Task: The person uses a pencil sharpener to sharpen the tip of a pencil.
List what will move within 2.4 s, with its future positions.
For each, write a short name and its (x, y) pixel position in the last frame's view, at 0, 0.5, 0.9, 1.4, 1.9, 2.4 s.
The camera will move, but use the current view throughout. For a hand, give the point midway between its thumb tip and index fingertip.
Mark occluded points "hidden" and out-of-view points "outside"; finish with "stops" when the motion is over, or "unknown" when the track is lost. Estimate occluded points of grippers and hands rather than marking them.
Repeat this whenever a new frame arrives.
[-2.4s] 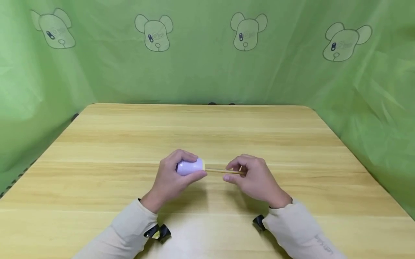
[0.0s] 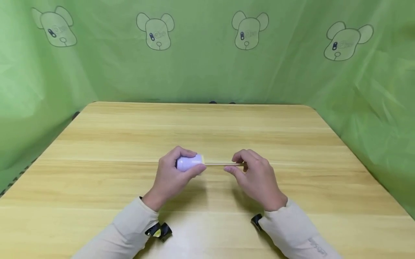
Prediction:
lavender pencil sharpener with yellow lid: (190, 163) (186, 161) (195, 171) (187, 161) (188, 162) (191, 164)
gold pencil: (222, 165) (218, 164) (226, 178) (220, 159) (219, 165) (222, 169)
left hand: (210, 162) (207, 159) (213, 172) (206, 156) (206, 158) (211, 162)
right hand: (239, 166) (239, 167) (244, 178) (238, 158) (235, 167) (235, 171)

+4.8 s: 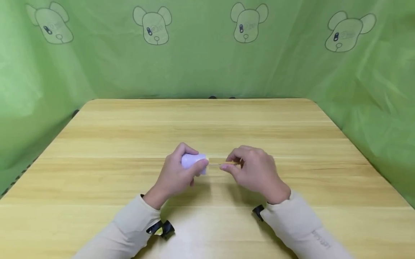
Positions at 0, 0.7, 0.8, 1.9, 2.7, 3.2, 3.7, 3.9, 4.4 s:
lavender pencil sharpener with yellow lid: (195, 162) (190, 159) (189, 158) (196, 162) (194, 163) (188, 158) (187, 156) stops
gold pencil: (225, 163) (221, 157) (221, 157) (224, 163) (224, 163) (230, 157) (231, 156) (231, 155) (234, 152)
right hand: (234, 165) (237, 156) (237, 157) (234, 164) (237, 163) (245, 159) (245, 158) stops

